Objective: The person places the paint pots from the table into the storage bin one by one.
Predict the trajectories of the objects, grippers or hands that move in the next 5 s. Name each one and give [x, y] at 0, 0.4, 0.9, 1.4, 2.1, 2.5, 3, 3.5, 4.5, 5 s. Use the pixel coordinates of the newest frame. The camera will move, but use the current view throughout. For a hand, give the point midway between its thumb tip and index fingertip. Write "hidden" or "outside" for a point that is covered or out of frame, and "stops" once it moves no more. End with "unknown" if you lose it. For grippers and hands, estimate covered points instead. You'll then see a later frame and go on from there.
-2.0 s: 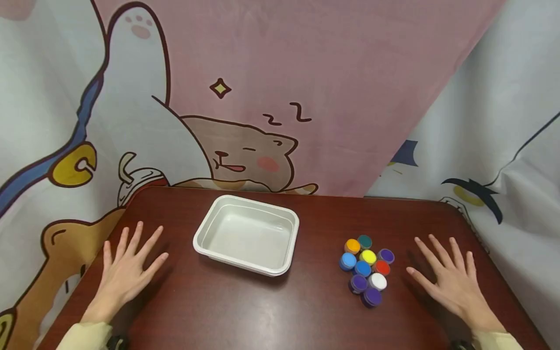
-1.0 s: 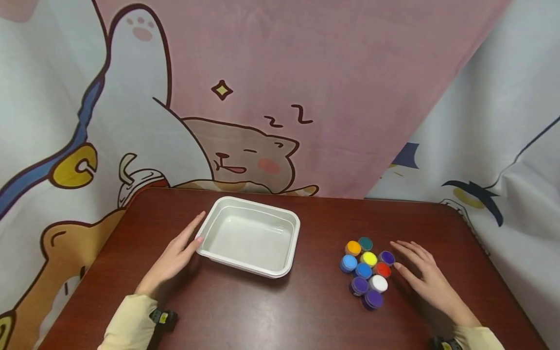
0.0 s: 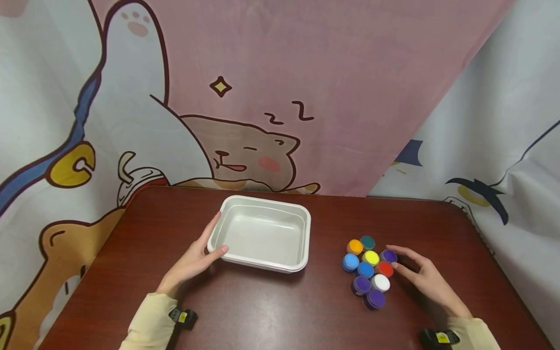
white rectangular storage bin: [261, 233] [269, 234] [272, 233] stops
purple paint pot: [388, 257] [389, 257] [392, 250] [379, 241] [356, 232] [343, 227] [326, 222] [300, 212] [260, 207] [258, 211]
left hand: [229, 231] [237, 231] [241, 231] [243, 230] stops
right hand: [395, 255] [396, 255] [400, 246] [388, 238] [365, 230] [352, 224] [335, 219] [306, 210] [265, 204] [263, 208]

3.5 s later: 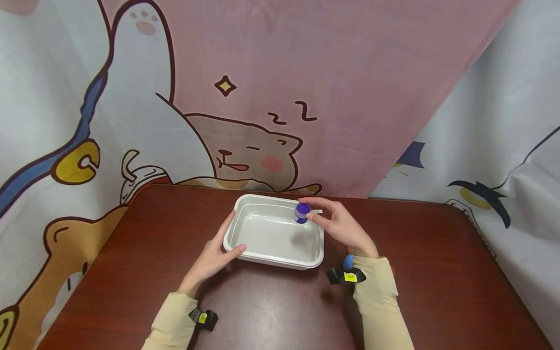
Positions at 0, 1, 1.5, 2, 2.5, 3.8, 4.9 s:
purple paint pot: [302, 212] [262, 206] [260, 210] [251, 228] stops
right hand: [308, 210] [267, 203] [265, 207] [255, 225] [258, 229] [287, 206] [330, 215]

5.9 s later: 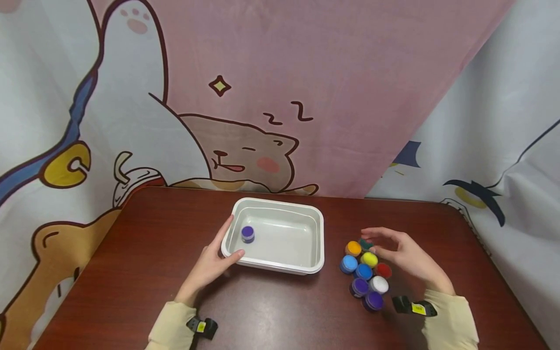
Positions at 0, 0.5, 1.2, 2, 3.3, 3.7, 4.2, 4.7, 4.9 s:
red paint pot: [382, 270] [382, 270] [383, 271] [384, 268] [377, 250] [365, 243] [348, 234] [322, 228] [313, 228]
right hand: [372, 242] [386, 258] [390, 268] [391, 267] [385, 247] [373, 241] [356, 233] [330, 228] [320, 227]

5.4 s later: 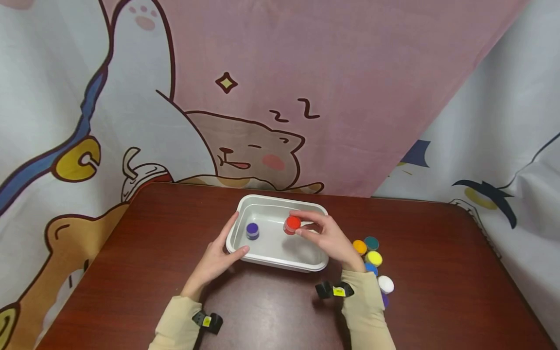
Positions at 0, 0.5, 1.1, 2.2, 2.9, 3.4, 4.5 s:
red paint pot: [292, 225] [264, 228] [249, 233] [250, 244] stops
right hand: [299, 224] [269, 227] [253, 233] [257, 239] [269, 230] [297, 225] [372, 241]

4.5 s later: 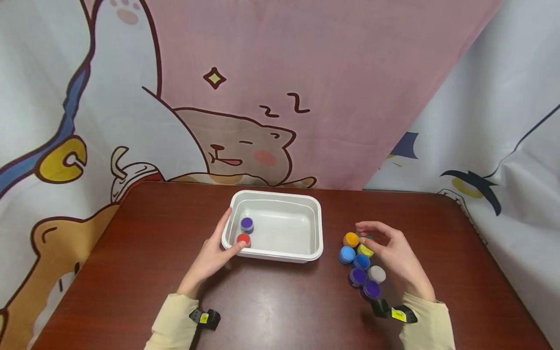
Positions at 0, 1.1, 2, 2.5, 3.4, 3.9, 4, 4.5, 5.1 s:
white paint pot: [376, 274] [376, 275] [378, 270] [379, 257] [336, 230] [315, 226] [313, 224] [295, 220] [273, 222]
right hand: [364, 233] [383, 272] [384, 268] [385, 257] [344, 229] [321, 227] [318, 225] [300, 221] [279, 224]

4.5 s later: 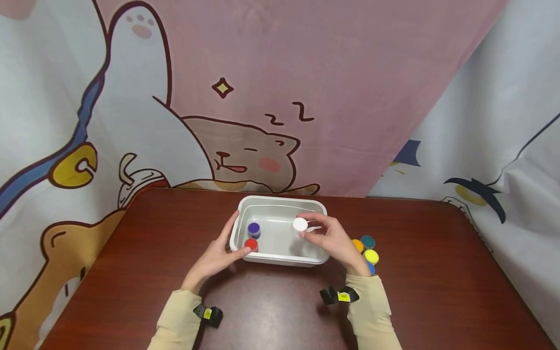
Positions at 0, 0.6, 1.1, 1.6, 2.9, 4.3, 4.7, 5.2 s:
white paint pot: [300, 226] [278, 227] [267, 233] [265, 242] stops
right hand: [304, 227] [283, 230] [272, 233] [271, 244] [281, 235] [334, 235] [354, 239] [374, 254]

